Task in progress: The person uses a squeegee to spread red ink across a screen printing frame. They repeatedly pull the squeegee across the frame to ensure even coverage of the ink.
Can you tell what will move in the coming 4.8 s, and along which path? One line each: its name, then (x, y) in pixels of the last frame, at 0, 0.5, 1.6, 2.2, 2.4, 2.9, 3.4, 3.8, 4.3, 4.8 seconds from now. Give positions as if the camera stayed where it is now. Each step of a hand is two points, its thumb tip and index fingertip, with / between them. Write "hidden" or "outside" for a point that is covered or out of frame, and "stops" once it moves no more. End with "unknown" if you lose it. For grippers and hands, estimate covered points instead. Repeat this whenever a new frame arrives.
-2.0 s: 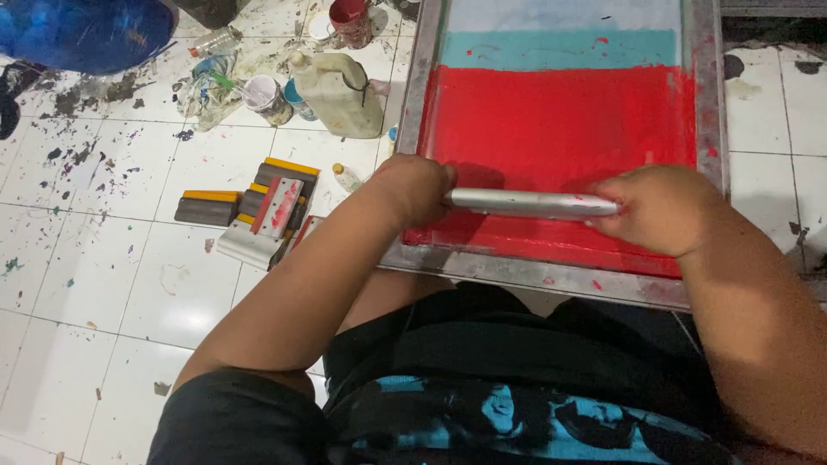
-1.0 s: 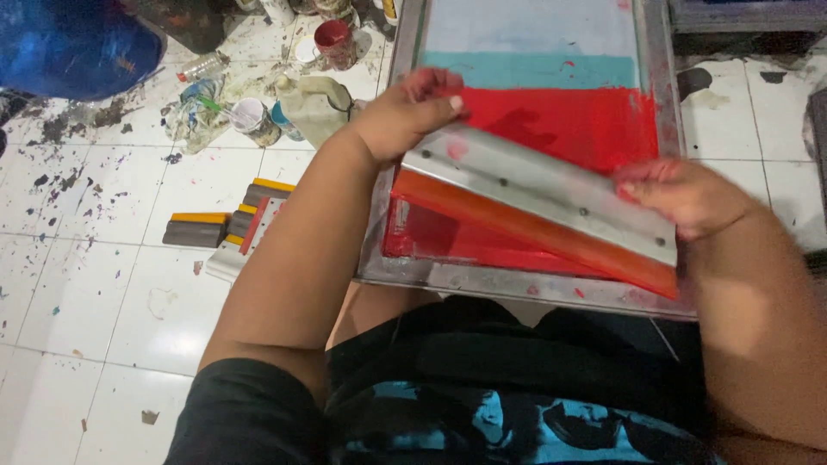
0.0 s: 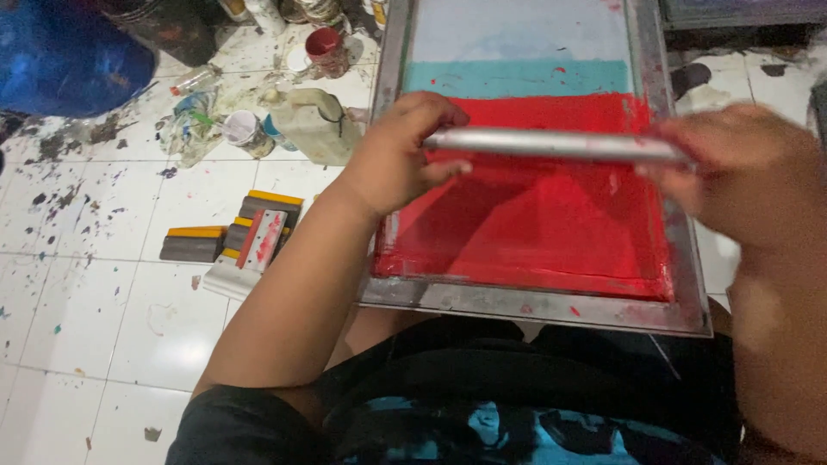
large aluminium squeegee with orange-red blade: (556, 146) (670, 47) (826, 72) (794, 69) (778, 78) (759, 72) (711, 86) (718, 78) (577, 73) (564, 83)
left hand: (471, 169)/(461, 126) (410, 131)/(344, 118) (386, 161)/(375, 172) (390, 156)/(380, 169) (389, 158)/(380, 168) (390, 161)/(383, 171) (392, 157)/(388, 166) (390, 161)/(384, 168) (471, 110)/(436, 28) (474, 90)/(475, 76)
right hand: (641, 169)/(651, 130) (694, 126)/(711, 119) (785, 167)/(771, 129) (755, 157)/(737, 134) (741, 160)/(738, 150) (722, 167)/(729, 154) (703, 163)/(707, 156) (707, 171)/(712, 165) (663, 104)/(669, 75) (632, 98)/(631, 72)

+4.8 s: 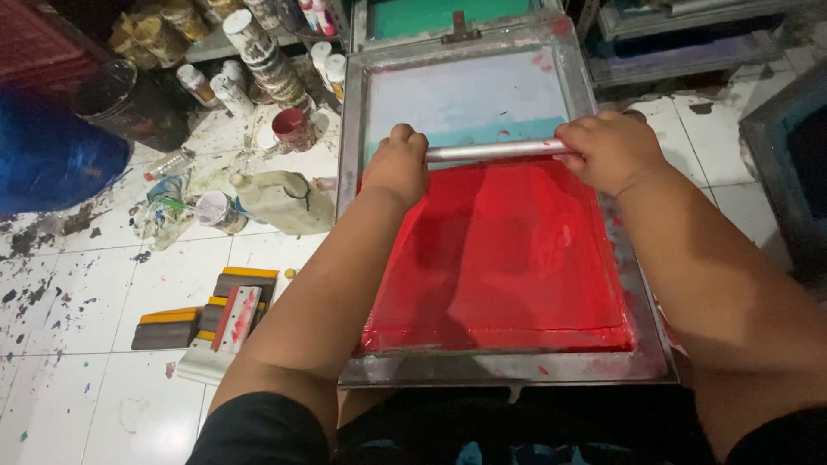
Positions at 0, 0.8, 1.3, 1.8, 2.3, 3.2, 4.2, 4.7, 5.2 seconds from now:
large aluminium squeegee with orange-red blade: (501, 151) (493, 182) (504, 257) (509, 329) (502, 207) (508, 264) (525, 314) (499, 206) (498, 256)
left hand: (420, 165)/(420, 152) (422, 201)/(428, 188) (431, 273)/(429, 258) (417, 335)/(432, 317) (408, 224)/(425, 212) (431, 292)/(435, 271) (433, 327)/(430, 312) (420, 215)/(418, 208) (416, 272)/(430, 254)
right hand: (564, 159)/(560, 136) (565, 191)/(552, 173) (582, 276)/(565, 246) (609, 363)/(587, 321) (581, 212)/(576, 187) (586, 282)/(573, 256) (614, 329)/(595, 305) (578, 215)/(577, 186) (577, 275)/(566, 251)

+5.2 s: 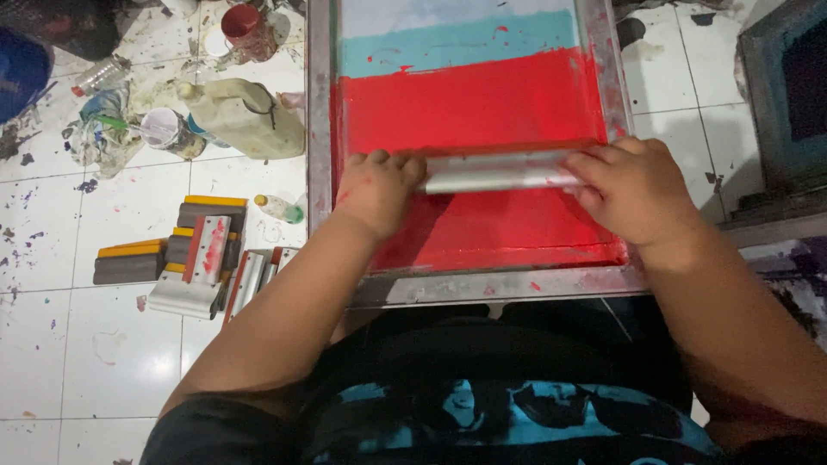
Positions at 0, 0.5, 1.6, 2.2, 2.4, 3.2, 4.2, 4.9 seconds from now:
large aluminium squeegee with orange-red blade: (494, 169) (507, 236) (491, 166) (478, 114) (471, 96) (447, 100) (465, 250) (458, 225)
left hand: (404, 189)/(419, 169) (430, 262)/(412, 246) (409, 184)/(396, 165) (405, 131)/(386, 115) (393, 113)/(382, 89) (358, 113)/(358, 111) (391, 276)/(359, 258) (371, 248)/(374, 213)
right hand: (575, 188)/(566, 162) (610, 248)/(591, 208) (563, 174)/(560, 126) (546, 118)/(547, 75) (541, 98)/(549, 64) (516, 110)/(519, 87) (554, 259)/(543, 219) (528, 230)/(519, 189)

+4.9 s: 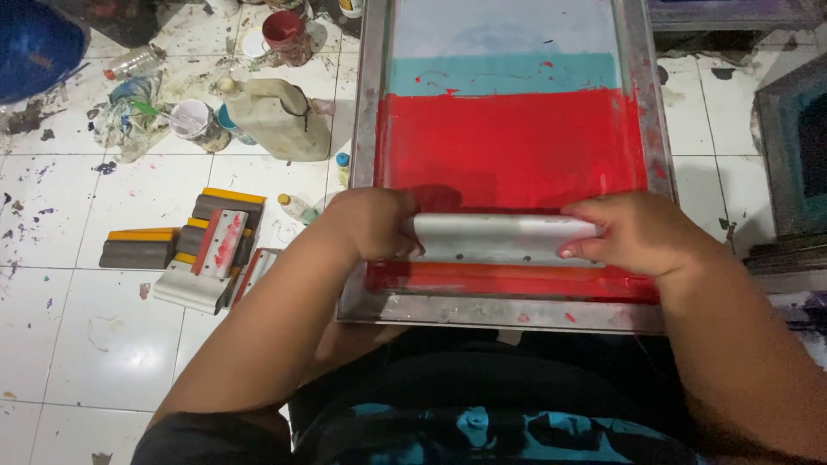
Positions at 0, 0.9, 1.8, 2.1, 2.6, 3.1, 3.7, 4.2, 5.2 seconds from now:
large aluminium squeegee with orange-red blade: (501, 243) (492, 125) (491, 155) (497, 203) (500, 261) (529, 270) (542, 253) (535, 279) (495, 117)
left hand: (416, 256)/(418, 222) (417, 130)/(402, 120) (405, 156)/(404, 156) (411, 201)/(407, 200) (418, 267)/(405, 251) (425, 258)/(411, 210) (413, 226)/(435, 238) (419, 205)/(414, 203) (364, 201)/(360, 195)
right hand: (570, 255)/(561, 215) (557, 138)/(564, 97) (559, 174)/(543, 141) (566, 222)/(562, 192) (581, 285)/(573, 247) (671, 210)/(675, 193) (632, 230)/(626, 218) (618, 285)/(609, 240) (474, 135)/(467, 105)

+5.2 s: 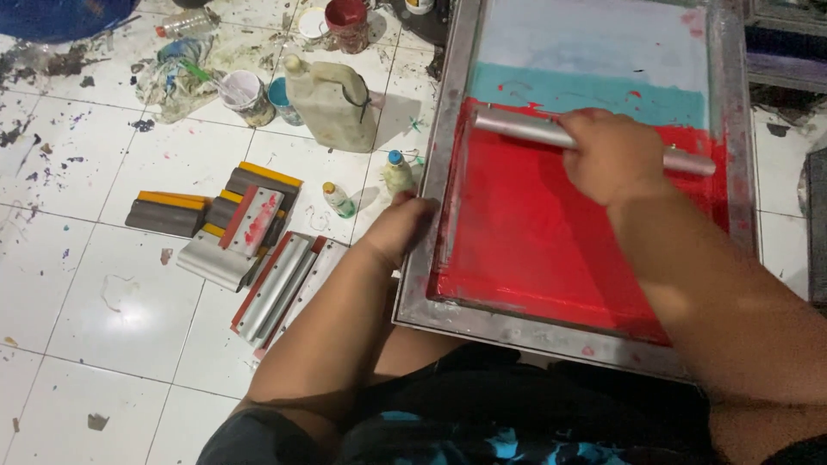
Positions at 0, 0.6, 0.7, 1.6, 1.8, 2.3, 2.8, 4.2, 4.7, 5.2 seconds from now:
large aluminium squeegee with orange-red blade: (592, 142) (569, 216) (569, 232) (555, 237) (560, 215) (603, 95) (577, 147) (614, 245) (639, 277) (653, 278)
left hand: (436, 204)/(427, 196) (423, 199)/(441, 202) (423, 199)/(441, 203) (408, 173)/(455, 192) (422, 179)/(442, 191) (394, 165)/(443, 179) (395, 169)/(448, 181) (363, 198)/(456, 162) (566, 308)/(568, 219) (573, 342)/(566, 253)
right hand: (566, 157)/(561, 125) (552, 244)/(538, 209) (553, 263)/(536, 226) (545, 232)/(542, 217) (549, 206)/(547, 197) (572, 101)/(591, 89) (548, 163)/(551, 140) (632, 253)/(633, 232) (654, 292)/(654, 249) (670, 288)/(668, 256)

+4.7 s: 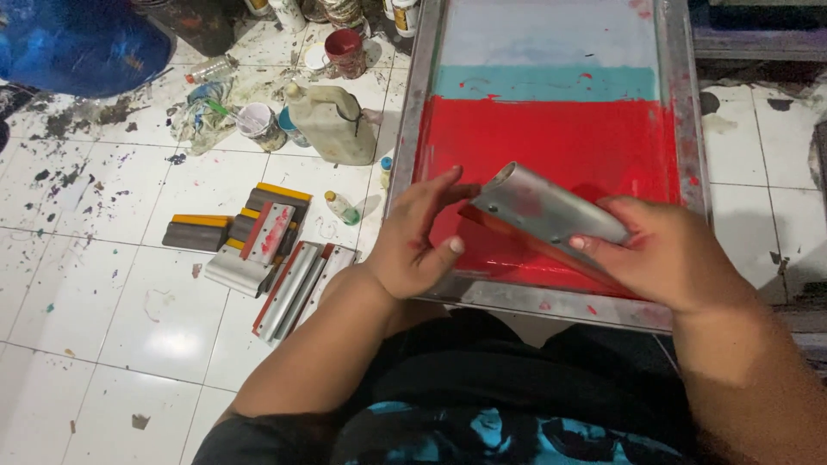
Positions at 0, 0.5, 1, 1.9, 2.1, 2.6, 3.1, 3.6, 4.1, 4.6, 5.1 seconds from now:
large aluminium squeegee with orange-red blade: (569, 232) (578, 231) (579, 223) (534, 271) (543, 268) (518, 138) (510, 144) (514, 207) (518, 262) (522, 276) (528, 278)
left hand: (462, 242)/(460, 172) (486, 278)/(477, 206) (436, 197)/(420, 164) (452, 276)/(451, 244) (456, 273)/(466, 242) (441, 147)/(445, 123) (435, 154)/(445, 143) (444, 217)/(443, 194) (448, 272)/(442, 247) (452, 280)/(445, 262) (448, 284)/(442, 262)
right hand: (581, 244)/(580, 207) (593, 237)/(591, 210) (595, 237)/(596, 211) (624, 302)/(634, 283) (634, 298)/(628, 273) (584, 168)/(584, 146) (572, 168)/(568, 154) (582, 239)/(571, 216) (597, 288)/(583, 267) (600, 309)/(585, 274) (604, 309)/(600, 274)

